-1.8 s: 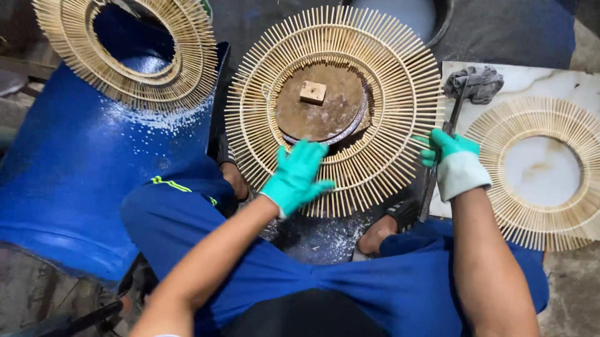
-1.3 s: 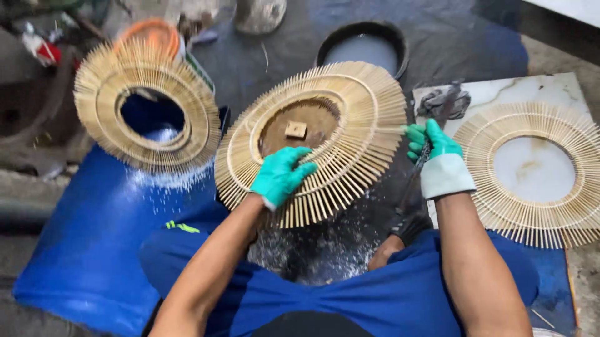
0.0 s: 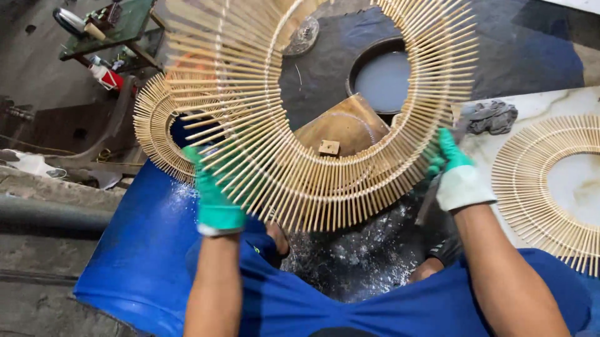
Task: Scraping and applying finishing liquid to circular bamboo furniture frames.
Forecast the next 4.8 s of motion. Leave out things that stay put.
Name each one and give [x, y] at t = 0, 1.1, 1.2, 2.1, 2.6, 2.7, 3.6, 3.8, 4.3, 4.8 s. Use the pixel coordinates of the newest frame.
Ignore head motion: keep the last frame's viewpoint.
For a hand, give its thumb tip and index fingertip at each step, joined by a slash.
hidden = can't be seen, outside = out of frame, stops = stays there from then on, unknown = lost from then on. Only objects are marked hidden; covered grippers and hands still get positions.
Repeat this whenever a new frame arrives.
circular bamboo frame: [333, 80] [332, 80] [333, 80] [332, 82] [332, 88] [328, 89] [337, 91] [340, 102] [320, 85] [311, 90]
long flat metal scraper: [441, 170] [395, 218] [372, 186] [360, 213] [361, 206] [371, 213] [376, 206] [380, 199] [370, 188] [369, 227]
left hand: [256, 154]/[257, 139] [265, 152]/[267, 143] [263, 153]/[264, 143] [260, 153]/[265, 142] [259, 154]/[262, 144] [254, 154]/[256, 142] [245, 134]/[246, 118] [252, 129]/[253, 110] [249, 169]/[241, 152] [232, 162]/[227, 145]
right hand: [444, 131]/[437, 133] [386, 156]/[393, 143] [357, 158]/[358, 145] [337, 157]/[336, 143] [340, 173]/[336, 159] [340, 182]/[336, 169] [358, 180]/[349, 164] [355, 162]/[337, 149] [347, 158]/[336, 134] [346, 204]/[335, 185]

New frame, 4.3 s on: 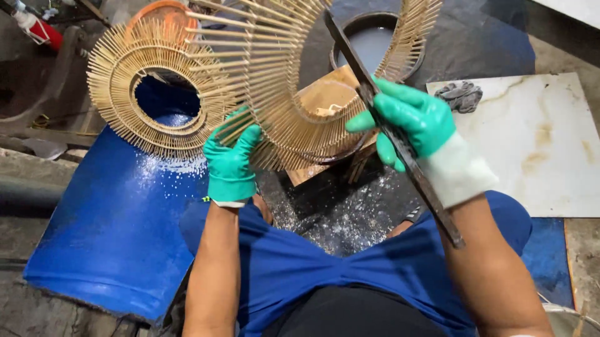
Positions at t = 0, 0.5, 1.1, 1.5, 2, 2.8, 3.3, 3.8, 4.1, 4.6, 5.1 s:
circular bamboo frame: [333, 45] [326, 48] [334, 41] [340, 39] [333, 50] [331, 45] [336, 44] [334, 43] [329, 48] [321, 47] [318, 45]
long flat metal scraper: [394, 131] [383, 176] [379, 152] [400, 107] [386, 185] [386, 175] [372, 155] [389, 116] [362, 164] [379, 173] [377, 180]
left hand: [257, 129]/[248, 113] [243, 119]/[236, 103] [247, 84]/[242, 56] [257, 136]/[245, 120] [255, 130]/[249, 121] [241, 111]/[234, 95] [249, 81]/[241, 56] [248, 128]/[235, 111] [243, 124]/[238, 115] [235, 115]/[228, 100] [230, 106]/[222, 89]
right hand: [378, 100]/[359, 84] [363, 154]/[348, 140] [360, 120]/[340, 109] [398, 55]/[371, 60] [361, 137]/[346, 122] [359, 153]/[346, 141] [354, 128]/[337, 114] [383, 73]/[358, 69] [346, 140]/[330, 126] [358, 144]/[343, 130] [354, 160]/[341, 150]

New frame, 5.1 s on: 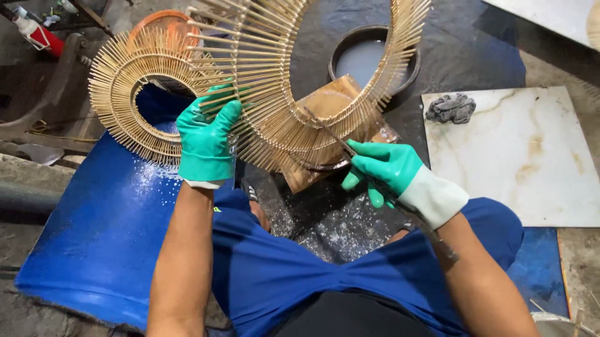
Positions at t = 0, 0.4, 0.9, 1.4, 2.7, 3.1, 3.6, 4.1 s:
circular bamboo frame: [323, 49] [337, 36] [334, 50] [329, 52] [342, 44] [339, 48] [339, 54] [335, 63]
long flat metal scraper: [381, 182] [393, 123] [375, 175] [378, 168] [402, 129] [397, 135] [389, 182] [393, 192]
left hand: [237, 107]/[228, 90] [263, 121]/[246, 90] [252, 125]/[244, 110] [244, 115]/[236, 100] [258, 113]/[239, 71] [252, 131]/[239, 114] [251, 127]/[245, 112] [249, 122]/[241, 104]
right hand: [358, 162]/[345, 152] [382, 90]/[357, 75] [357, 148]/[339, 136] [367, 147]/[349, 132] [394, 80]/[373, 84] [390, 100]/[366, 90] [374, 147]/[356, 133] [366, 171]/[350, 158]

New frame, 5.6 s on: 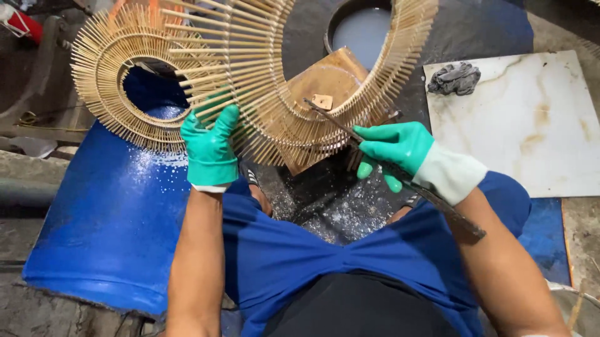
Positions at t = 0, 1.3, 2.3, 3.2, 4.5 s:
circular bamboo frame: [323, 42] [291, 96] [297, 108] [301, 110] [304, 105]
long flat metal scraper: [395, 168] [416, 109] [388, 132] [389, 143] [392, 120]
round wooden turntable with center block: [323, 109] [323, 109] [323, 109] [306, 124] [302, 118]
left hand: [234, 112]/[228, 97] [269, 150]/[279, 130] [248, 148]/[220, 149] [314, 102]/[297, 74] [296, 134]/[291, 94]
right hand: [364, 151]/[349, 139] [424, 86]/[406, 95] [373, 126]/[377, 131] [376, 129]/[382, 139] [388, 103]/[392, 100]

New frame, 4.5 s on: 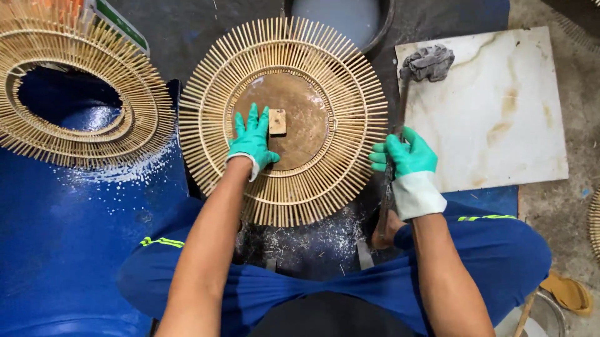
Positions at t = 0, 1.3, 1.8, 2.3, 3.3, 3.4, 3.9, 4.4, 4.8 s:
long flat metal scraper: [395, 154] [401, 213] [396, 210] [396, 207] [363, 191] [370, 190] [387, 210] [384, 214] [366, 190]
left hand: [277, 161]/[265, 107] [290, 153]/[261, 105] [290, 155]/[261, 106] [291, 155]/[264, 106] [294, 151]/[262, 105] [294, 152]/[262, 106] [285, 153]/[264, 103] [289, 144]/[262, 97] [292, 145]/[264, 103]
right hand: [392, 137]/[394, 125] [394, 180]/[387, 173] [392, 180]/[387, 172] [389, 178]/[385, 170] [359, 166]/[354, 158] [369, 166]/[366, 156] [384, 182]/[379, 173] [381, 183]/[377, 174] [368, 163]/[366, 155]

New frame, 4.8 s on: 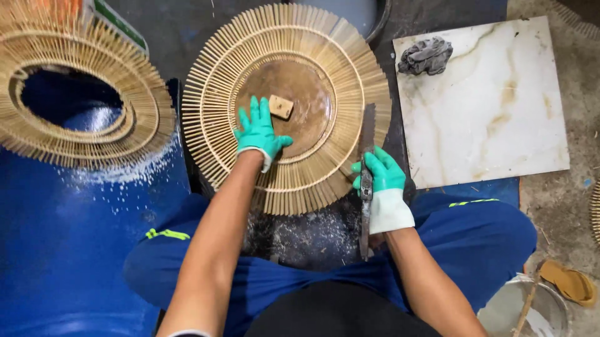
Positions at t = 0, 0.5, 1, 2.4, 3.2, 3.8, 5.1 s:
circular bamboo frame: [286, 109] [288, 109] [288, 112] [289, 113] [282, 114] [285, 120] [282, 120]
long flat metal scraper: [367, 182] [365, 181] [368, 179] [376, 188] [387, 214] [388, 207] [398, 197]
left hand: [292, 140]/[262, 99] [295, 145]/[266, 97] [303, 137]/[267, 95] [302, 142]/[275, 98] [302, 137]/[267, 100] [296, 137]/[267, 104] [294, 140]/[272, 95]
right hand: [368, 155]/[365, 147] [364, 154]/[359, 145] [370, 153]/[367, 146] [372, 161]/[368, 152] [383, 182]/[376, 177] [388, 173]/[383, 167] [393, 165]/[387, 161]

